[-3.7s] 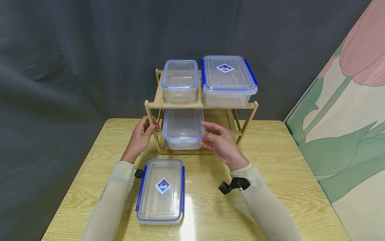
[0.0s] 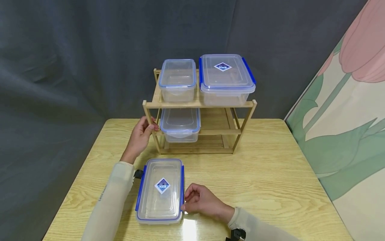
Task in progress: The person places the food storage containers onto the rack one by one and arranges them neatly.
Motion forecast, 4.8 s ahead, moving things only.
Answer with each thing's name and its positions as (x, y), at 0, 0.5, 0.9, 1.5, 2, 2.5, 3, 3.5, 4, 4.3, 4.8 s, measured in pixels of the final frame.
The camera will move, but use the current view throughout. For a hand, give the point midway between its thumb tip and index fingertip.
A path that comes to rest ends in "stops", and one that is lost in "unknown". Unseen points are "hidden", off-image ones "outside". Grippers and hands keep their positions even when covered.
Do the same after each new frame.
large clear container with dark blue clips and label: (161, 191) (161, 191) (161, 191) (162, 190) (164, 188) (167, 188) (168, 190) (173, 191) (179, 189) (184, 189) (195, 186)
right hand: (188, 204) (186, 207) (184, 206) (183, 205) (185, 199) (189, 194) (192, 194) (195, 197) (205, 196) (210, 196) (223, 198)

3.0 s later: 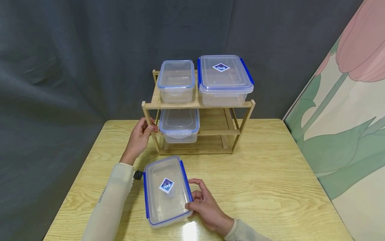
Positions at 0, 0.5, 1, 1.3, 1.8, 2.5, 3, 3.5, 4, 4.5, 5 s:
large clear container with dark blue clips and label: (168, 191) (172, 191) (179, 189) (184, 189) (194, 186) (213, 180) (227, 172) (232, 160) (228, 150) (230, 147) (227, 138)
right hand: (192, 195) (195, 198) (204, 196) (210, 196) (223, 198) (247, 193) (262, 188) (265, 176) (260, 164) (261, 160) (258, 147)

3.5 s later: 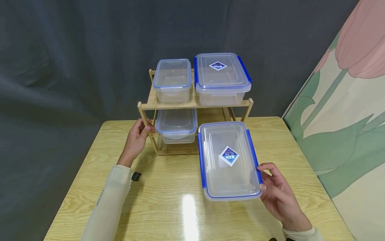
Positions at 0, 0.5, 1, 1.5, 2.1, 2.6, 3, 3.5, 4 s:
large clear container with dark blue clips and label: (230, 161) (226, 150) (228, 146) (225, 138) (224, 133) (223, 128) (222, 125) (221, 122) (220, 121)
right hand: (264, 176) (258, 164) (260, 159) (257, 147) (253, 141) (251, 134) (250, 130) (248, 126) (247, 125)

